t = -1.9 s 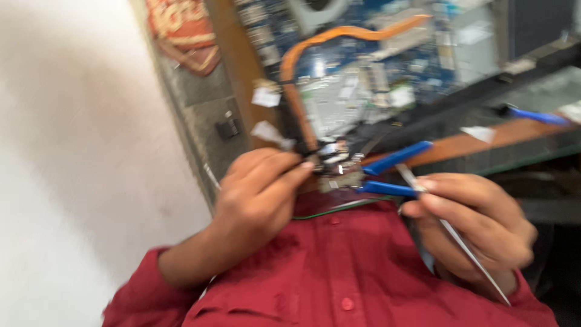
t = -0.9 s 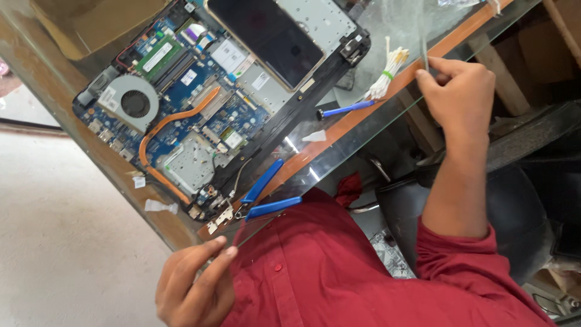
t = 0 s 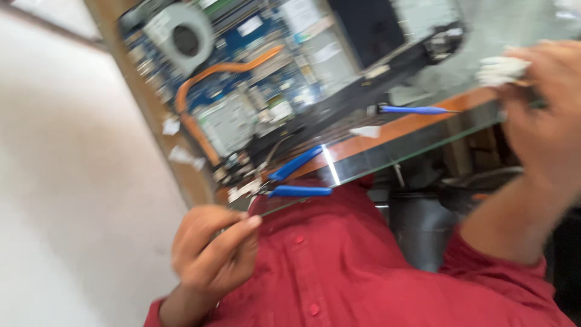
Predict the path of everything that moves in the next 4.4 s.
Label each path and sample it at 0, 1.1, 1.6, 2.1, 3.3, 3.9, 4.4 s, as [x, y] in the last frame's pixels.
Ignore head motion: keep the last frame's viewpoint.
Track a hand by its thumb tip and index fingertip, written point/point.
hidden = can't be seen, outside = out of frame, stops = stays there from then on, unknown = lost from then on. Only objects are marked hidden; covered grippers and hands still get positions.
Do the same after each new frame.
bundle of cotton swabs with green band: [504, 71] [303, 236] [311, 233] [338, 210] [334, 220] [337, 214] [345, 246]
left hand: [250, 220]/[251, 218] [270, 230]/[261, 229] [267, 232]/[261, 224] [297, 272]/[279, 250] [278, 256]/[268, 251] [294, 266]/[287, 259] [295, 273]/[292, 264]
right hand: [499, 90]/[505, 72] [308, 253]/[299, 230] [314, 248]/[303, 234] [345, 221]/[326, 199] [312, 248]/[319, 223] [309, 247]/[318, 231] [306, 254]/[308, 244]

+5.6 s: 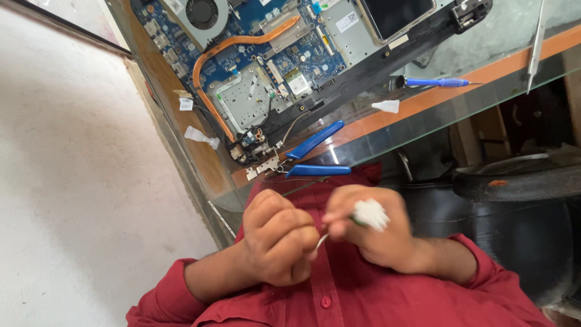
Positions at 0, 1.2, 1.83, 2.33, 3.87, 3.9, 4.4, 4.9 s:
bundle of cotton swabs with green band: [368, 215] [364, 217] [364, 232] [344, 214] hidden hidden hidden hidden
small tuft of cotton: hidden hidden hidden hidden [238, 205] [243, 208] [268, 212] [265, 189]
left hand: [321, 242]/[316, 232] [299, 225]/[291, 226] [270, 194]/[265, 199] [267, 204]/[265, 209] [238, 196]/[227, 198] [244, 200]/[232, 200] [252, 214]/[245, 204] [235, 193]/[223, 178]
right hand: [331, 234]/[330, 222] [331, 207]/[326, 186] [316, 209]/[321, 197] [317, 205]/[311, 198] unknown

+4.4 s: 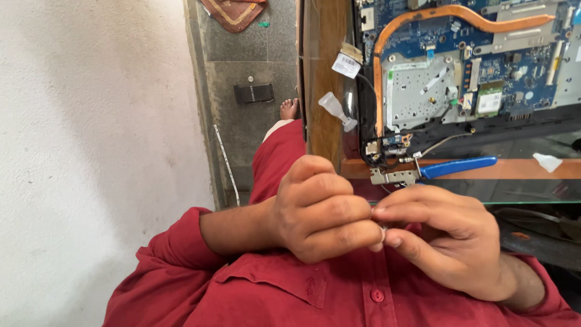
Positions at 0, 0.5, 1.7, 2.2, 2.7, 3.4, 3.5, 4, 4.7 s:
small tuft of cotton: [383, 233] [397, 213] [332, 154] [354, 161] [374, 168] hidden hidden hidden hidden
left hand: [379, 238]/[379, 227] [379, 215]/[383, 200] [333, 156]/[325, 151] [359, 167]/[364, 152] [364, 170]/[370, 158] [370, 168]/[366, 154] [369, 168]/[366, 154] [367, 170]/[366, 156] [355, 160]/[365, 147]
right hand: [391, 234]/[387, 219] [409, 210]/[400, 206] outside unknown

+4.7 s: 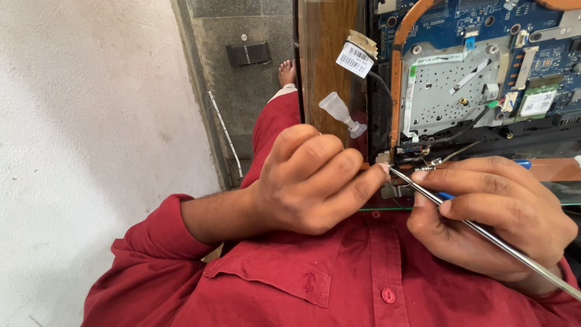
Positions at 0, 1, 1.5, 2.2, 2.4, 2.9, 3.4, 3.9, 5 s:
metal tweezers: [488, 236] [485, 222] [482, 222] [484, 226] [496, 214] [493, 211] [495, 174] [492, 206] [523, 177]
black power jack cable: [454, 135] [454, 135] [454, 135] [454, 135] [454, 135] [454, 135] [454, 135] [454, 135] [438, 121]
left hand: [365, 174]/[379, 162] [364, 174]/[379, 162] [365, 172]/[366, 164] [362, 159]/[372, 153] [362, 158]/[364, 155] [363, 160]/[365, 152] [364, 160]/[365, 156] [362, 163]/[365, 153] [392, 97]/[402, 80]
right hand: [416, 190]/[454, 202] [414, 191]/[454, 199] [408, 189]/[448, 196] [415, 190]/[453, 198] [427, 187]/[466, 188] [419, 174]/[456, 176] [436, 163]/[482, 154] [421, 167]/[459, 170] [479, 165]/[517, 164]

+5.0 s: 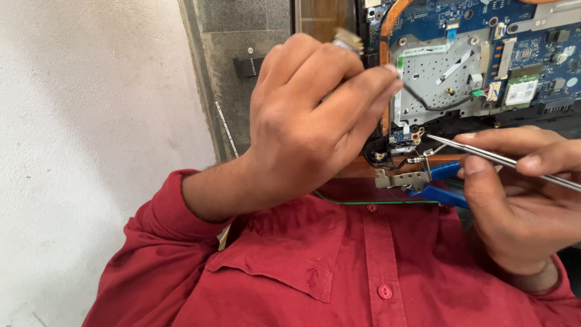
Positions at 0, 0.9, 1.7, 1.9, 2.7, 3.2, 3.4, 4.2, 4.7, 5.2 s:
metal tweezers: [517, 164] [481, 200] [495, 179] [525, 176] outside outside outside outside [515, 287] [465, 272]
single cotton swab: hidden hidden hidden hidden hidden hidden outside outside [449, 247] [422, 255]
left hand: [385, 85]/[391, 66] [364, 159]/[369, 153] [365, 158]/[375, 147] [359, 158]/[367, 149] [319, 152]/[346, 153] [366, 187]/[389, 203] [381, 202]/[408, 215] [467, 277]/[502, 295] [448, 274]/[461, 249] [432, 283]/[428, 260]
right hand: [474, 156]/[510, 152] [403, 178]/[460, 163] [436, 164]/[493, 147] [487, 159]/[521, 146] outside outside outside outside [457, 263]/[512, 299] [407, 253]/[448, 276]

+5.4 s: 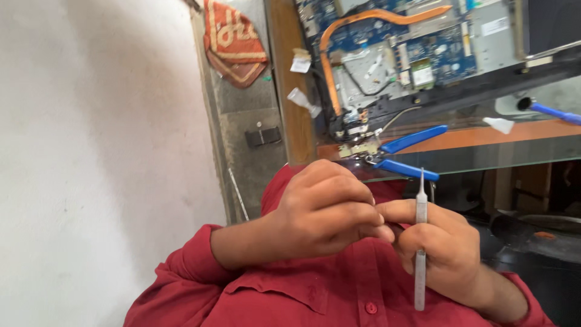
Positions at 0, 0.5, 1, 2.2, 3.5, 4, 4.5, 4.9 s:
metal tweezers: [420, 238] [384, 231] [384, 226] [408, 236] [569, 232] [524, 230] [478, 227] [440, 226]
single cotton swab: [383, 209] [359, 203] [335, 198] [345, 224] [514, 159] hidden hidden hidden
left hand: [390, 237]/[371, 217] [329, 216]/[326, 207] [329, 202]/[322, 188] [334, 226]/[328, 217] [333, 190]/[323, 187] [326, 185]/[314, 174] [311, 157]/[296, 144] [330, 172]/[324, 144]
right hand: [382, 239]/[412, 247] [356, 221]/[378, 231] [350, 203]/[371, 222] [355, 224]/[395, 241] [525, 166]/[555, 198] unknown

